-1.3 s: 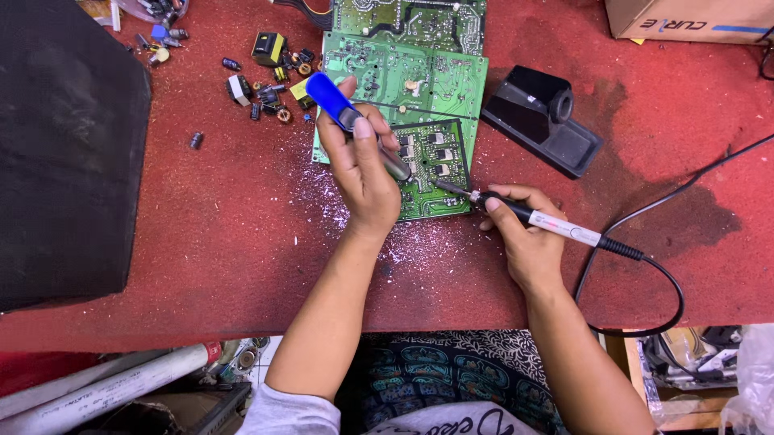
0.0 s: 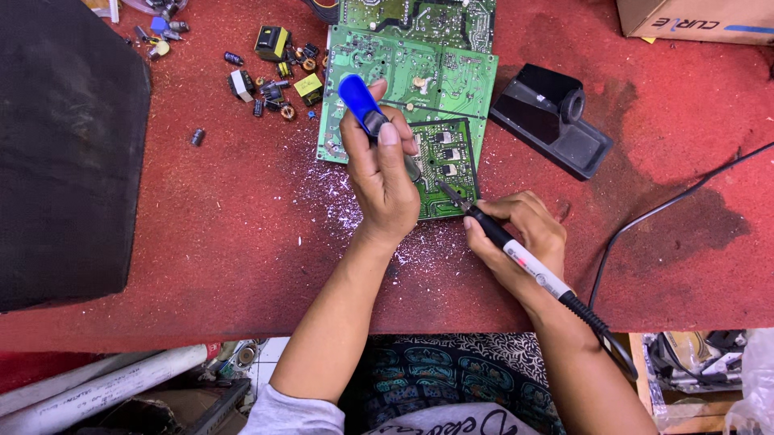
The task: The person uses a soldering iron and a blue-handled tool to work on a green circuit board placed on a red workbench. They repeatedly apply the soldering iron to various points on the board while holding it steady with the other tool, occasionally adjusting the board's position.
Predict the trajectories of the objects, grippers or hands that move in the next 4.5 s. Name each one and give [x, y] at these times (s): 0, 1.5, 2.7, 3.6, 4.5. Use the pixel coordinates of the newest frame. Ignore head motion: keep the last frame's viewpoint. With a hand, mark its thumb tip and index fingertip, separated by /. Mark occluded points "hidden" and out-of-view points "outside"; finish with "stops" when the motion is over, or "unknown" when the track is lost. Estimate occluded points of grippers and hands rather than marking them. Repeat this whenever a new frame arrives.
black and white soldering iron: [510, 248] [540, 231] stops
right hand: [468, 218]/[478, 212] [495, 205]/[503, 194] stops

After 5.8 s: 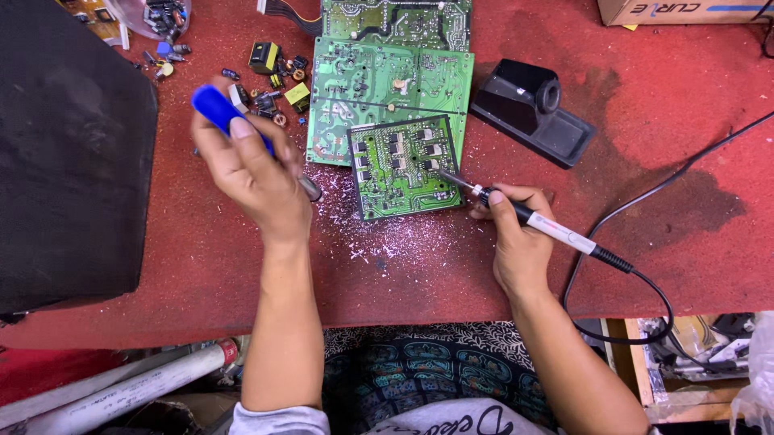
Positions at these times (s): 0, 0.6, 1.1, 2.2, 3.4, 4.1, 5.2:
blue and silver desoldering pump: [259, 144] [274, 143] [311, 138] [319, 142] [329, 169] [334, 134] [340, 138]
black and white soldering iron: [536, 220] [527, 221] [524, 219] [528, 227] [507, 243] [524, 227] [500, 242]
left hand: [233, 121]/[222, 88] [257, 131]/[255, 97] [308, 132]/[316, 108] [279, 125]/[291, 98] [286, 151]/[302, 122] [326, 126]/[329, 96] [339, 133]/[341, 101]
right hand: [495, 193]/[500, 186] [484, 195]/[491, 185] [482, 193]/[490, 185] [492, 196]/[497, 186] [455, 216]/[473, 195] [479, 202]/[487, 193] [457, 211]/[469, 204]

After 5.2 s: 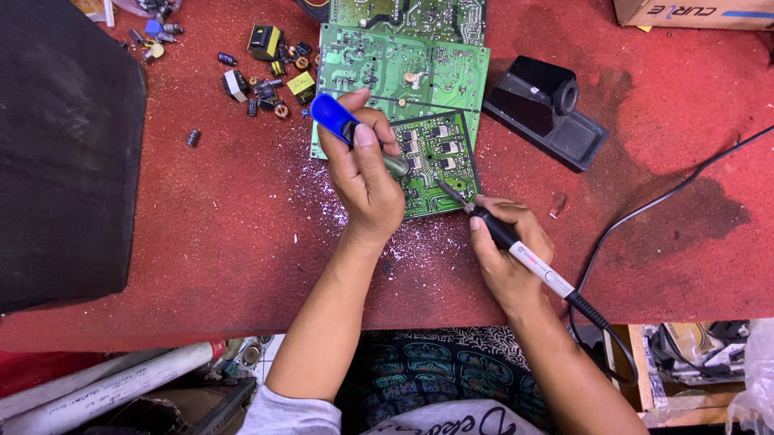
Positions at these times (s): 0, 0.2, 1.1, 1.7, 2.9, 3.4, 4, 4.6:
blue and silver desoldering pump: [359, 137] [360, 135] [360, 137] [364, 136] [355, 136] [368, 135] [379, 134] [469, 144]
black and white soldering iron: [518, 249] [517, 248] [519, 249] [529, 243] [523, 238] [520, 240] [527, 238] [541, 227]
left hand: [359, 131]/[362, 95] [358, 131]/[363, 97] [358, 132]/[363, 98] [365, 132]/[373, 98] [350, 133]/[350, 94] [364, 131]/[362, 94] [383, 133]/[383, 95] [495, 152]/[468, 88]
right hand: [473, 215]/[486, 208] [473, 216]/[486, 210] [474, 216]/[487, 212] [483, 214]/[496, 207] [476, 209]/[487, 204] [473, 214]/[485, 205] [479, 211]/[491, 201] [497, 200]/[503, 192]

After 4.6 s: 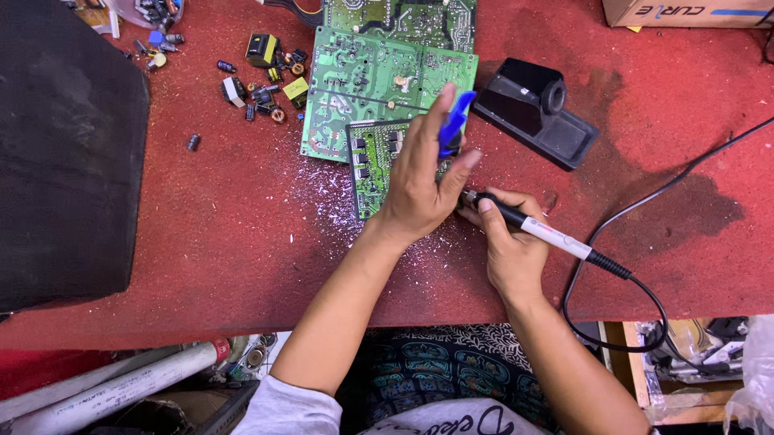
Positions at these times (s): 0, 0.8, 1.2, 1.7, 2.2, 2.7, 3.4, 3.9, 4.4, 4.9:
blue and silver desoldering pump: [450, 143] [280, 155] [274, 147] [292, 144] [289, 148] [314, 157] [359, 157] [359, 154] [361, 151] [360, 122]
black and white soldering iron: [530, 225] [530, 226] [523, 228] [510, 235] [511, 233] [524, 234] [514, 236] [506, 243] [502, 245] [516, 187]
left hand: [475, 151]/[446, 90] [261, 139]/[310, 126] [260, 135]/[232, 95] [296, 138]/[273, 103] [279, 144]/[268, 113] [297, 158]/[285, 123] [356, 157]/[347, 121] [357, 155]/[350, 117] [359, 152]/[354, 114] [353, 117]/[349, 78]
right hand: [485, 199]/[492, 191] [484, 201]/[491, 191] [478, 205]/[492, 187] [465, 210]/[477, 198] [465, 209]/[477, 195] [482, 208]/[490, 193] [472, 209]/[481, 197] [465, 211]/[475, 204] [463, 213]/[471, 207] [463, 179]/[473, 183]

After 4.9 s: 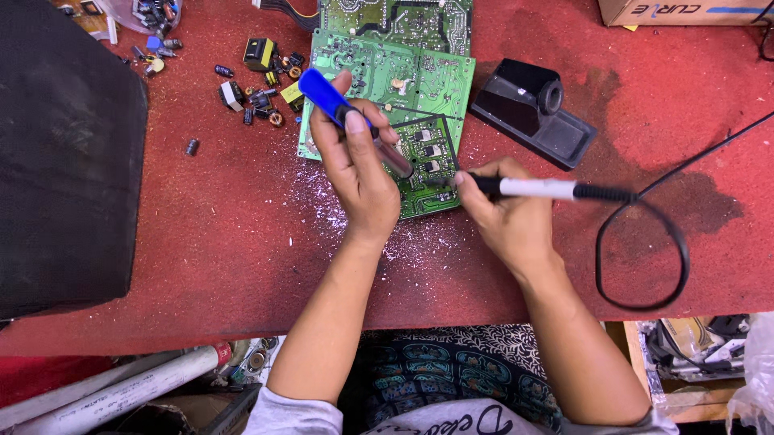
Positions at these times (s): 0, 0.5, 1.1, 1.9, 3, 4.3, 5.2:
blue and silver desoldering pump: [357, 124] [362, 130] [414, 124] [262, 159] [262, 124] [214, 131] [317, 107]
black and white soldering iron: [514, 187] [533, 161] [567, 165] [557, 174] [532, 188] [489, 118] [469, 100]
small green circuit board with dark edges: [408, 170] [408, 170] [408, 170] [408, 170] [408, 170] [399, 121] [398, 92]
left hand: [350, 120]/[345, 81] [356, 126]/[349, 92] [435, 131]/[420, 85] [237, 144]/[225, 108] [237, 122]/[219, 84] [200, 121]/[174, 94] [353, 93]/[333, 92]
right hand: [460, 180]/[471, 183] [481, 157]/[487, 173] [516, 145]/[515, 162] [504, 153]/[507, 161] [487, 162]/[491, 158] [440, 113]/[466, 76] [417, 117]/[456, 53]

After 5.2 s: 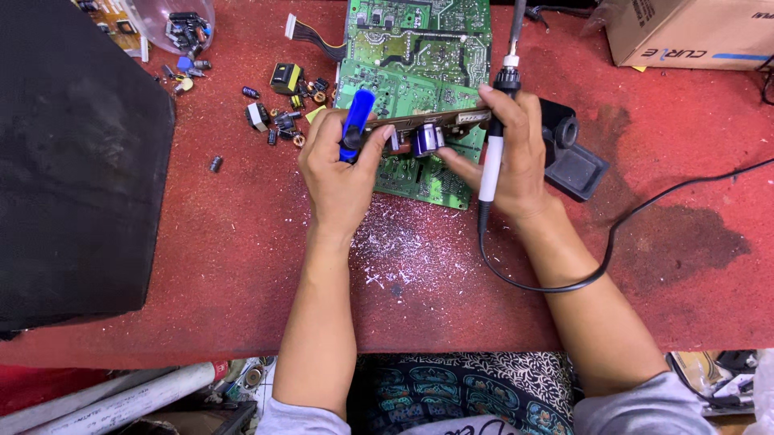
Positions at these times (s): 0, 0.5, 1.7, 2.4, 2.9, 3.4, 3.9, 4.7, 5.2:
blue and silver desoldering pump: [352, 137] [349, 137] [387, 206] [392, 206] [396, 207] stops
black and white soldering iron: [496, 135] [495, 144] [488, 246] [556, 209] [577, 208] [569, 212] stops
small green circuit board with dark edges: [428, 124] [427, 127] [411, 186] [417, 183] stops
left hand: [387, 125]/[368, 123] [387, 128]/[368, 123] [424, 213]/[346, 138] [424, 213]/[341, 142] [424, 214]/[346, 146] [424, 210]/[348, 145] [422, 215]/[345, 144] [417, 215]/[346, 143] [418, 208]/[350, 146]
right hand: [443, 148]/[488, 93] [443, 153]/[494, 95] [464, 230]/[468, 222] [534, 200]/[528, 160] [554, 197]/[530, 185] [539, 202]/[522, 193] [531, 202]/[519, 193] stops

